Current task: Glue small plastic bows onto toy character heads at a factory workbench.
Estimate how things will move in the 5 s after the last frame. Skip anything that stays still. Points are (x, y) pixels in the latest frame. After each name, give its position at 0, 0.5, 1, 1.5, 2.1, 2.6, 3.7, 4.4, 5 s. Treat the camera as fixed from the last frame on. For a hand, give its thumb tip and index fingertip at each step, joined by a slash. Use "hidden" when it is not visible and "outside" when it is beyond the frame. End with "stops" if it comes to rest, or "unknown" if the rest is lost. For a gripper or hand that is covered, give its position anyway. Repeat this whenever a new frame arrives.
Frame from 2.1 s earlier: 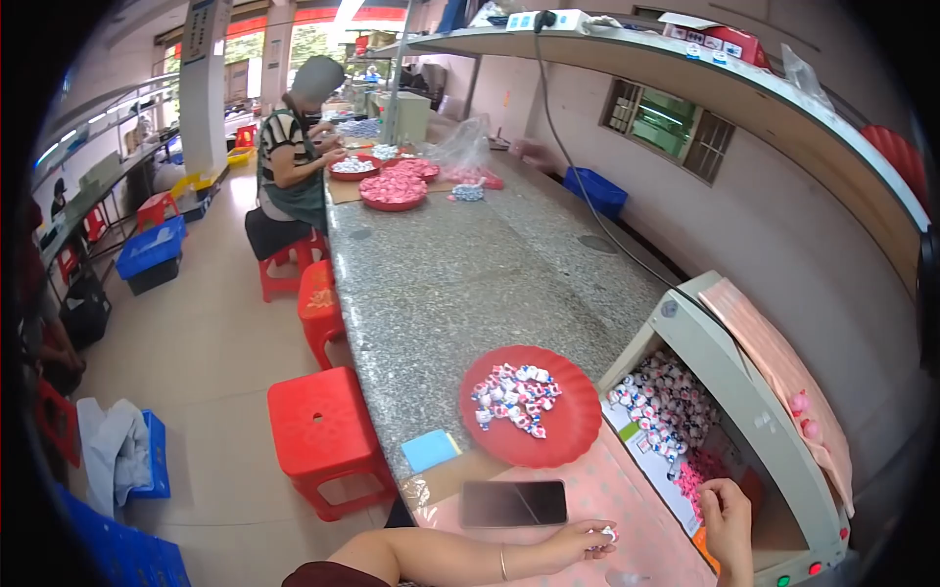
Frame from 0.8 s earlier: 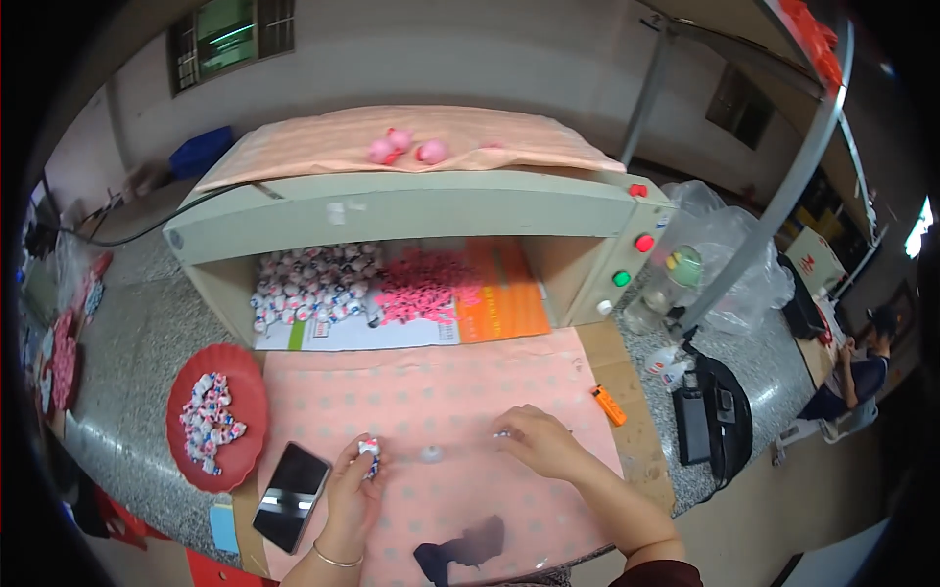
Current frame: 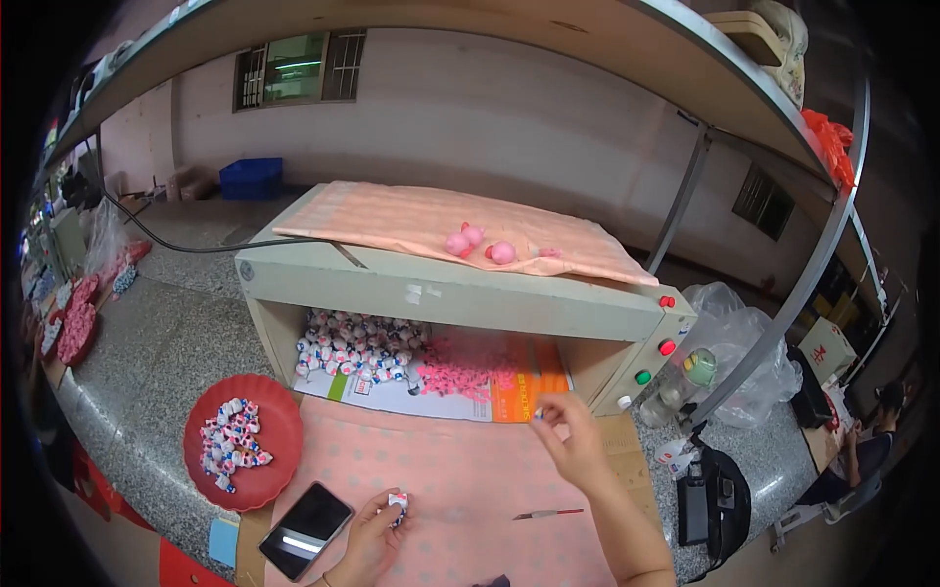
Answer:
white and blue toy figure: (539, 414) (529, 272) stops
white and blue toy figure: (397, 502) (397, 498) (406, 500) (425, 515) stops
small clear glue bottle: hidden hidden (459, 508) (484, 518) (487, 522) (485, 522) (488, 521) (486, 520) (481, 523)
left hand: (398, 510)/(398, 494) (396, 508)/(398, 493) (403, 512)/(404, 489) (421, 528)/(423, 506) unknown
right hand: (538, 425)/(544, 412) (572, 335)/(576, 317) (462, 527)/(460, 494) (487, 530)/(493, 513) (492, 537)/(498, 519) (489, 536)/(495, 521) (491, 534)/(500, 519) (490, 533)/(498, 519) (485, 535)/(493, 521)

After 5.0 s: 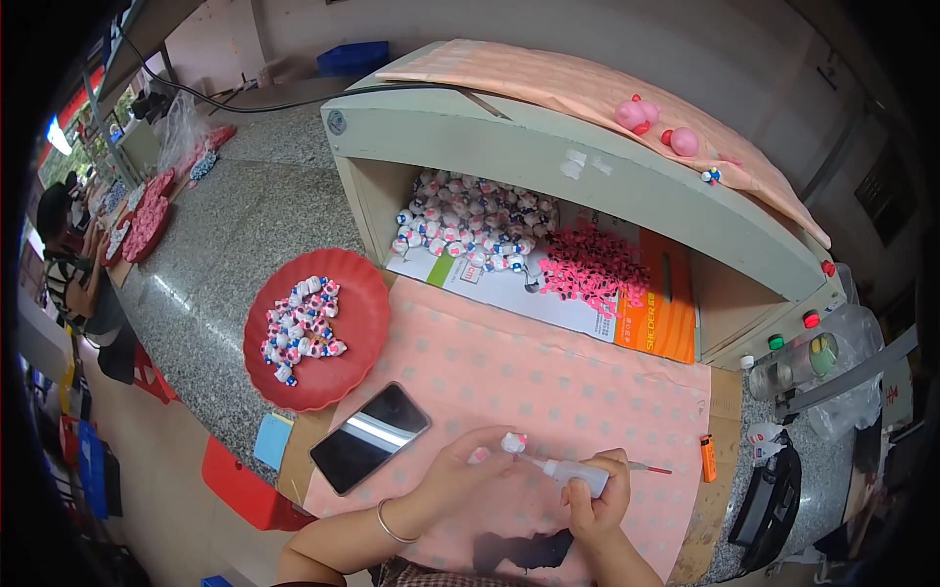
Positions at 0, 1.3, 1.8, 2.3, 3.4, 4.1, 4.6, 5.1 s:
small clear glue bottle: (577, 474) (563, 291) (567, 455) (594, 477) (561, 472) stops
tiny pink plastic bow: hidden hidden hidden (543, 466) (527, 461) (525, 459) (526, 460) (529, 451)
right hand: (571, 482)/(585, 468) (562, 296)/(573, 291) (541, 452)/(543, 433) (555, 474)/(559, 472) (526, 471)/(536, 463) (523, 469)/(531, 458) (524, 466)/(533, 458) (527, 464)/(536, 452)

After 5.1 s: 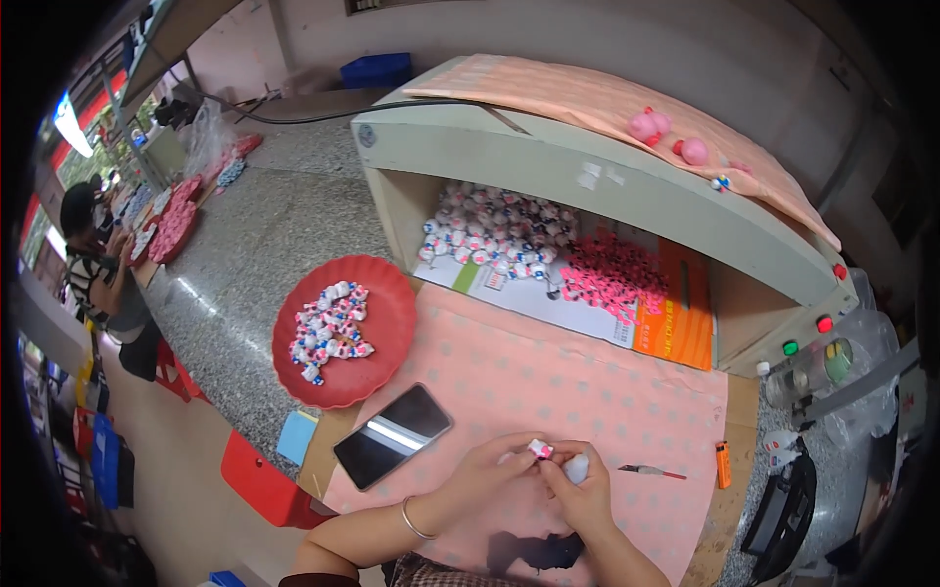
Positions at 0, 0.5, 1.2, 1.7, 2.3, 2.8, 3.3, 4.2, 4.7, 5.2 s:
white and blue toy figure: (539, 448) (382, 294) stops
white and blue toy figure: (507, 456) (458, 405) hidden hidden hidden hidden hidden hidden hidden hidden
small clear glue bottle: (576, 468) (576, 456) (565, 466) (507, 484) hidden hidden (519, 496) (514, 502) (508, 499) (504, 501)
dark wiping cloth: (535, 552) (535, 552) (535, 552) (528, 554) (547, 493) (553, 544) stops
red-handled craft knife: (651, 471) (651, 471) (651, 471) (651, 471) (651, 471) (651, 471) (633, 468) (580, 446) (578, 446) (564, 459)
left hand: (529, 454)/(538, 438) (458, 401)/(475, 385) (524, 464)/(531, 430) (505, 453)/(526, 446) (548, 509)/(546, 504) (528, 487)/(544, 481) (532, 472)/(548, 461) (532, 475)/(548, 456) (530, 469)/(548, 453) (529, 468)/(547, 448)
right hand: (545, 465)/(554, 454) (561, 466)/(571, 441) (556, 479)/(558, 455) (531, 578)/(520, 561) (565, 496)/(561, 493) (591, 534)/(594, 518) (635, 488)/(636, 463) (586, 472)/(585, 450) stops

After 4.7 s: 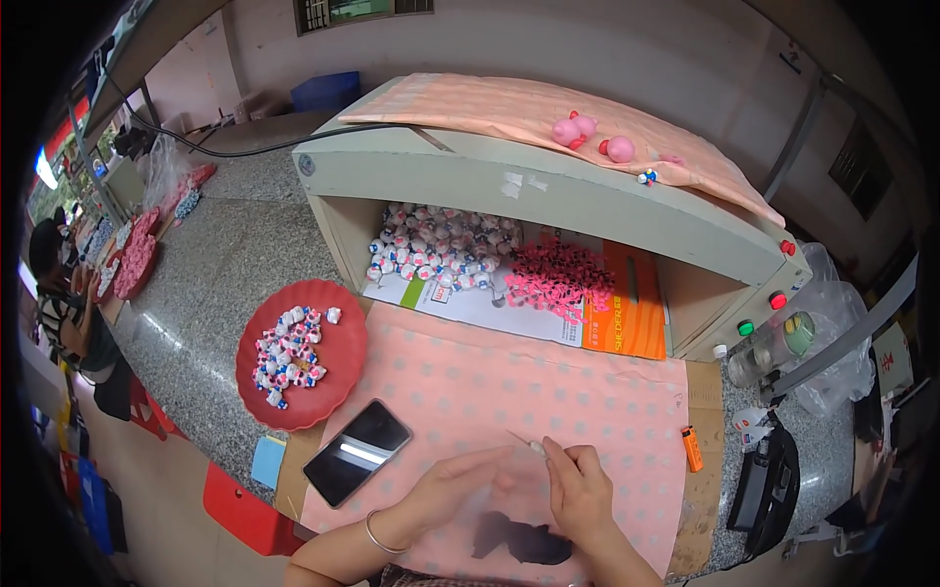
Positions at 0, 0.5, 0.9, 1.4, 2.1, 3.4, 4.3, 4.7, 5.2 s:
small clear glue bottle: (474, 503) (470, 505) (473, 505) (474, 503) (474, 502) (553, 439) (557, 436) (570, 430) (501, 348)
red-handled craft knife: (536, 446) (524, 460) (536, 443) (530, 447) (530, 443) (601, 443) stops
handful of white toy figures: hidden hidden hidden hidden hidden (467, 240) (449, 347) (468, 386) (474, 387)
left hand: (491, 472)/(508, 455) (489, 471)/(506, 451) (489, 472)/(507, 455) (488, 468)/(506, 445) (488, 468)/(506, 451) (492, 255)/(479, 230) (464, 360)/(468, 344) (449, 375)/(424, 333) (460, 408)/(456, 370)
right hand: (549, 472)/(544, 450) (545, 470)/(538, 450) (547, 470)/(542, 448) (546, 470)/(540, 449) (550, 466)/(545, 444) (541, 454)/(549, 441) (545, 451)/(552, 434) (559, 443)/(563, 430) (494, 360)/(500, 338)

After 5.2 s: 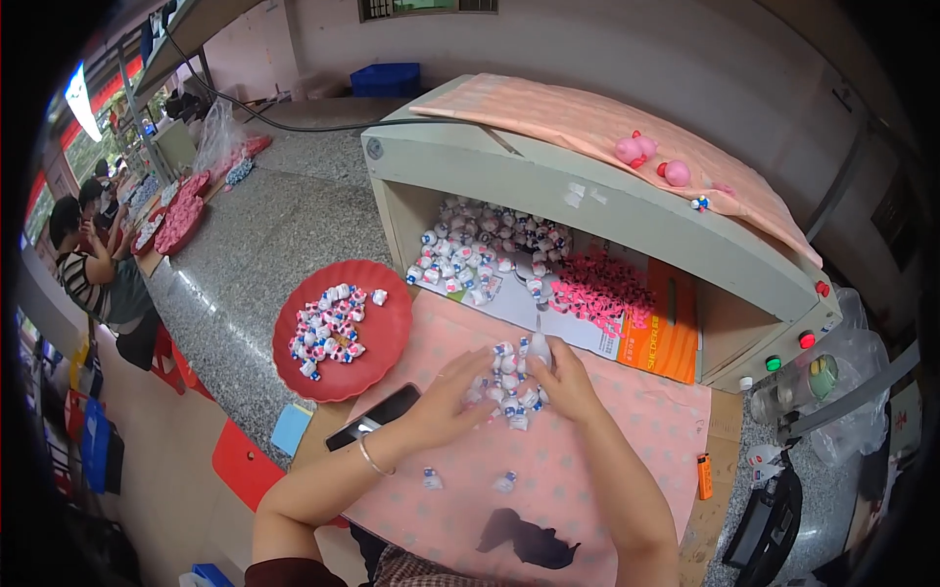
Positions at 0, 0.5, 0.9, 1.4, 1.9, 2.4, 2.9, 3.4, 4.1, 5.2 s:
white and blue toy figure: (505, 481) (499, 467) (536, 461) (532, 461) (522, 450) (530, 452) (527, 448) stops
small clear glue bottle: (539, 351) (523, 473) (579, 462) (568, 473) (587, 464) (594, 477) (592, 483) stops
left hand: (493, 402)/(494, 365) (479, 481)/(491, 463) (534, 480)/(544, 454) (529, 476)/(543, 448) (511, 453)/(523, 437) (517, 462)/(529, 436) (516, 460)/(526, 431) unknown
right hand: (531, 361)/(539, 341) (518, 496)/(516, 477) (572, 472)/(576, 454) (556, 483)/(564, 462) (579, 476)/(582, 452) (589, 484)/(602, 463) (587, 491)/(599, 476) stops

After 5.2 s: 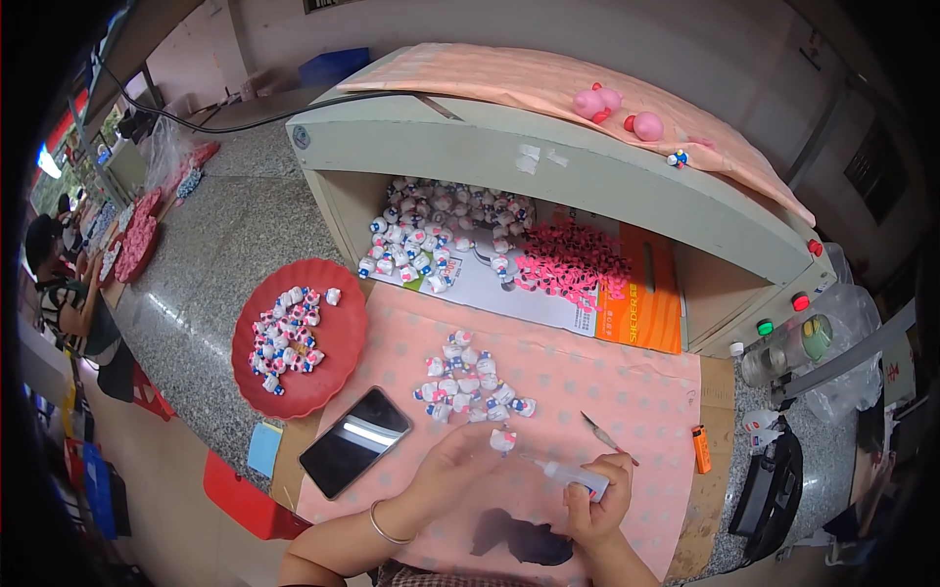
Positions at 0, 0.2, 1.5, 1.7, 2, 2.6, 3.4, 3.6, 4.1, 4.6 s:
white and blue toy figure: (502, 440) (504, 441) (503, 443) (504, 443) (505, 445) (503, 442) (516, 456) (515, 455) (512, 452) hidden
small clear glue bottle: (577, 478) (575, 478) (576, 478) (581, 474) (627, 435) (583, 302) (572, 470) (562, 469) (556, 469) (552, 473)
left hand: (495, 461)/(500, 426) (497, 460)/(502, 425) (501, 462)/(502, 428) (501, 464)/(503, 431) (501, 469)/(504, 434) (499, 466)/(501, 431) (506, 477)/(514, 445) (505, 474)/(513, 446) (500, 465)/(512, 443) unknown
right hand: (571, 485)/(586, 471) (570, 484)/(584, 471) (573, 483)/(584, 471) (578, 479)/(591, 466) (617, 445)/(629, 428) (581, 306)/(595, 302) (536, 477)/(540, 471) (528, 470)/(531, 467) (521, 468)/(530, 454) (518, 470)/(530, 463)

